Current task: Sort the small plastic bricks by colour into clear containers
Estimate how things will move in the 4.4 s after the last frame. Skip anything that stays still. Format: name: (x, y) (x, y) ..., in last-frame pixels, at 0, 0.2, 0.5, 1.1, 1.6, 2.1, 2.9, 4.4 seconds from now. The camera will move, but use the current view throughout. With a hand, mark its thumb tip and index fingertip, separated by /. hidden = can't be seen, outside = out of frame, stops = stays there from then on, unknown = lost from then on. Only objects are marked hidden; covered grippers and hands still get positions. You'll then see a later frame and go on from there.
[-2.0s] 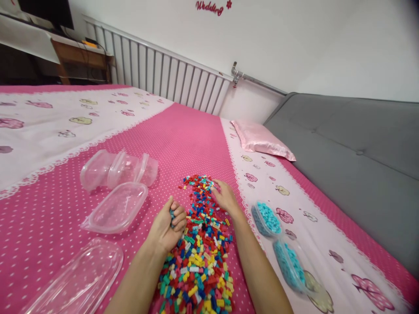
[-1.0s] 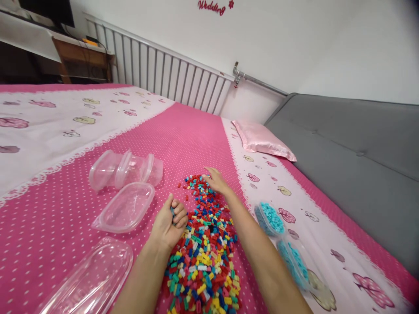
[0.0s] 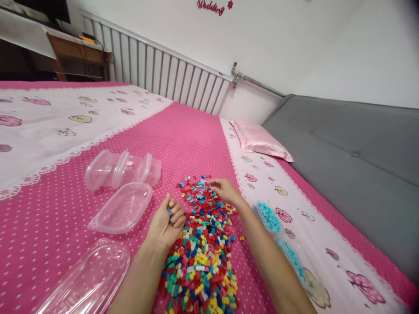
handful of light blue bricks: (170, 212) (169, 212) (170, 213) (171, 212) (178, 213) (170, 214) (169, 215) (174, 214)
left hand: (174, 198)/(170, 206) (173, 198)/(170, 206) (173, 198)/(170, 206) (174, 199)/(174, 202) (177, 201)/(184, 193) (172, 200)/(169, 205) (170, 201)/(168, 204) (177, 201)/(176, 203)
right hand: (213, 189)/(207, 184) (204, 185)/(200, 181) (204, 185)/(201, 182) (204, 185)/(200, 182) (194, 196)/(188, 191) (203, 180)/(198, 177) (186, 181)/(182, 179) (217, 177)/(214, 173)

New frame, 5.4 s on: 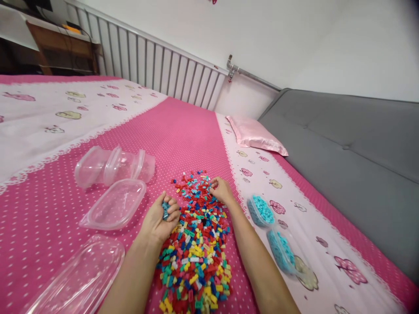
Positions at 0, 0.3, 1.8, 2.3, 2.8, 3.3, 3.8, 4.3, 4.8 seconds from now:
handful of light blue bricks: (166, 210) (166, 209) (311, 253) hidden hidden hidden hidden hidden hidden
left hand: (169, 195)/(166, 201) (170, 196)/(168, 200) (165, 198)/(188, 177) (157, 182)/(168, 179) (193, 204)/(192, 199) (203, 216)/(200, 204) (200, 212)/(194, 226) (194, 205)/(191, 207) (193, 205)/(191, 207)
right hand: (212, 189)/(210, 184) (213, 187)/(213, 183) (314, 239)/(319, 240) (336, 241)/(320, 232) (219, 190)/(213, 186) (212, 198)/(201, 198) (225, 188)/(219, 186) (211, 191)/(208, 187) (211, 190)/(208, 187)

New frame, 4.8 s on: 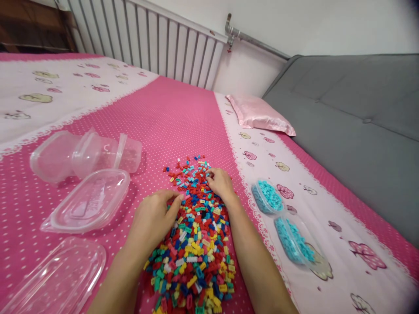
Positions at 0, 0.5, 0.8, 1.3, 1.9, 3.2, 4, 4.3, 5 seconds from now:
handful of light blue bricks: hidden (165, 205) (165, 206) (165, 207) (164, 209) (152, 207) (159, 205) (160, 210) (151, 207)
left hand: (185, 197)/(183, 199) (165, 191)/(175, 185) (158, 190)/(153, 196) (158, 191)/(154, 196) (163, 192)/(172, 186) (158, 190)/(152, 198) (160, 192)/(165, 188) (162, 193)/(162, 194) (156, 192)/(151, 198)
right hand: (208, 177)/(205, 174) (195, 175)/(187, 164) (208, 169)/(197, 164) (207, 171)/(201, 167) (187, 180)/(177, 167) (209, 171)/(205, 169) (193, 171)/(194, 168) (180, 178)/(172, 172) (192, 175)/(185, 169)

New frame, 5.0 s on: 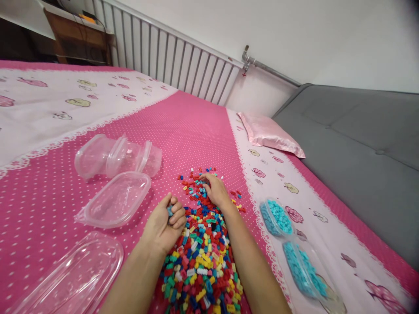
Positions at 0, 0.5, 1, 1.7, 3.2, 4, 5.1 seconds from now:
right hand: (205, 185)/(199, 178) (205, 187)/(199, 183) (209, 183)/(204, 180) (201, 186)/(197, 181) (213, 188)/(208, 186) (205, 188)/(200, 187) (200, 188)/(194, 185)

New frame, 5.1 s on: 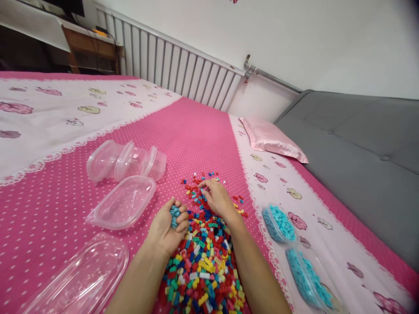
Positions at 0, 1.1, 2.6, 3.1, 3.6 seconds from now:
left hand: (178, 201)/(177, 204) (178, 203)/(178, 203) (179, 201)/(178, 204) (180, 202)/(183, 203) (185, 203)/(187, 203)
right hand: (204, 192)/(198, 189) (201, 196)/(197, 192) (200, 201)/(197, 199) (206, 194)/(205, 192) (211, 188)/(207, 184)

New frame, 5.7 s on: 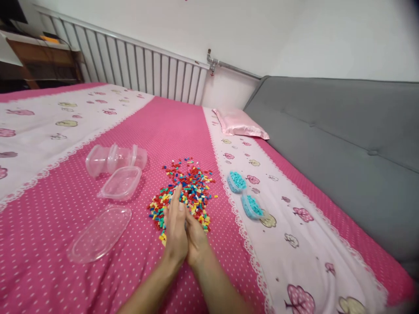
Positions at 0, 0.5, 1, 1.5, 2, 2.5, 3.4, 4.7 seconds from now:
few light blue bricks: hidden hidden hidden hidden hidden hidden (177, 179) (159, 187)
right hand: (184, 207)/(175, 206) (270, 199)/(268, 195) (267, 180)/(259, 178) (208, 175)/(205, 173) (201, 179)/(202, 179) (199, 174)/(197, 172) (179, 177)/(176, 174) (199, 178)/(197, 179)

